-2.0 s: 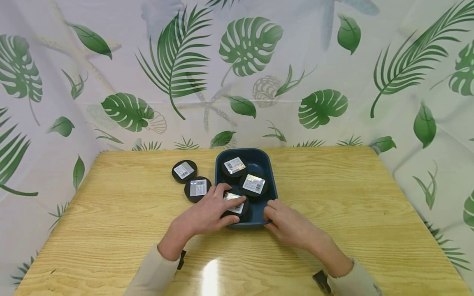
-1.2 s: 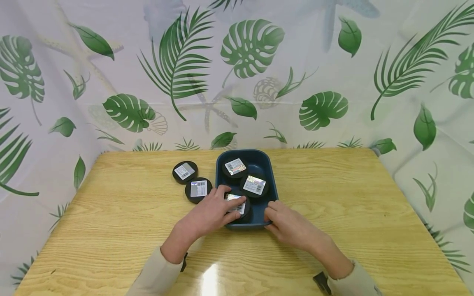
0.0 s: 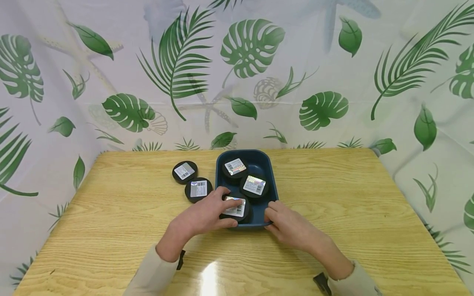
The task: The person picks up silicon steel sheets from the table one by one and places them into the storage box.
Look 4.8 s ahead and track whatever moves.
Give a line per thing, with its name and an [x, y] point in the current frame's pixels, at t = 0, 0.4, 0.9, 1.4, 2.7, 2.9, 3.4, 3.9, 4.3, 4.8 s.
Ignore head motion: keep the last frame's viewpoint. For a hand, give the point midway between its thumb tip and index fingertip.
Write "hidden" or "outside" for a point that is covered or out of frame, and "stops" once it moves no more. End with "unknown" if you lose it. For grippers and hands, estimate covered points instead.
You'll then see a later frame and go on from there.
left hand: [247, 207] [247, 207] [248, 207] [246, 207] [201, 177] [196, 178] [200, 181] [205, 183] [211, 186] [216, 190]

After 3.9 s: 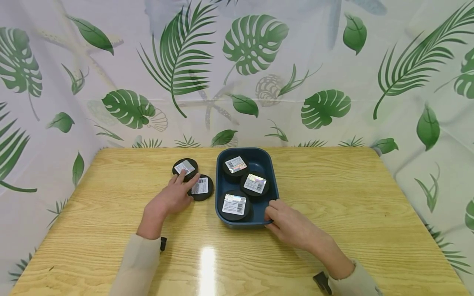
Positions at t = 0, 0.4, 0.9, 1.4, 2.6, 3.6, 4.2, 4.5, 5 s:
black round disc with barcode label: [200, 187] [201, 187] [200, 187] [198, 190] [196, 192] [193, 193] [198, 187] [201, 184] [206, 180]
left hand: [206, 181] [212, 184] [216, 188] [215, 192] [217, 194] [214, 193] [218, 188] [220, 185] [225, 182]

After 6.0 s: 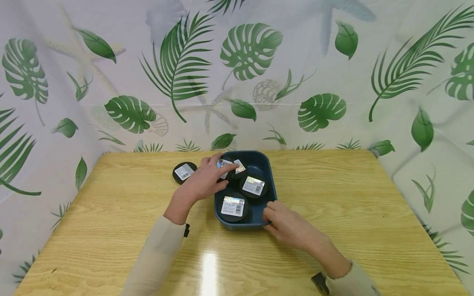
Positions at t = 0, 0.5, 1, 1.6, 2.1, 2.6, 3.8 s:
black round disc with barcode label: [224, 169] [232, 165] stops
left hand: [241, 171] [248, 168] [252, 167] [253, 169] [253, 170] [252, 169] [238, 162]

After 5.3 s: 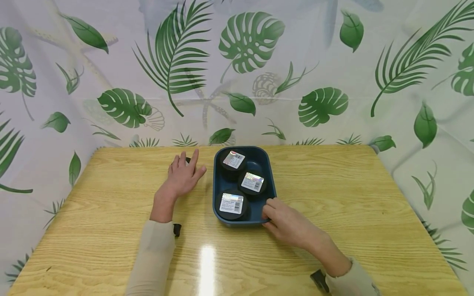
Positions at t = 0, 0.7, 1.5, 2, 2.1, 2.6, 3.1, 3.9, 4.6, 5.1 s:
black round disc with barcode label: [184, 166] [184, 166] [184, 166] [184, 166] [184, 166] [184, 166] [183, 168] [184, 173] [185, 179] [185, 179]
left hand: [211, 158] [201, 165] [193, 170] [192, 171] [192, 171] [193, 171] [199, 170] [199, 177] [203, 176] [205, 176]

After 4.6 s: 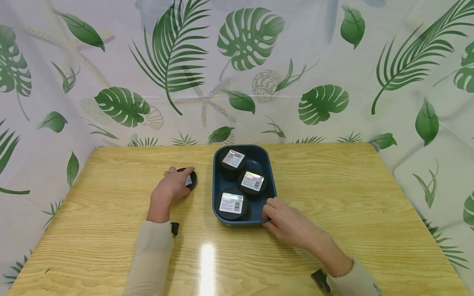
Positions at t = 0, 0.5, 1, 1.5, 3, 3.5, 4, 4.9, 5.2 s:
black round disc with barcode label: [184, 178] [184, 179] [188, 181] [188, 178] [196, 173] [200, 171] [208, 170] [224, 169] [231, 169]
left hand: [202, 175] [204, 176] [207, 179] [207, 175] [214, 171] [220, 170] [228, 169] [243, 169] [249, 169]

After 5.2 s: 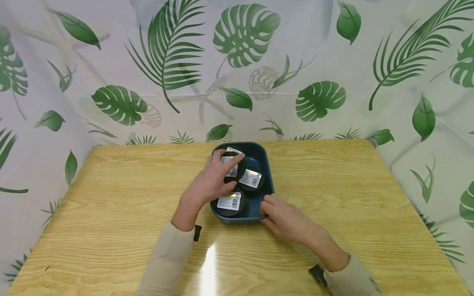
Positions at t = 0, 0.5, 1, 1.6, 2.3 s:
black round disc with barcode label: [229, 166] [236, 165] [248, 171] [250, 173] [250, 173]
left hand: [247, 166] [253, 165] [262, 170] [264, 174] unknown

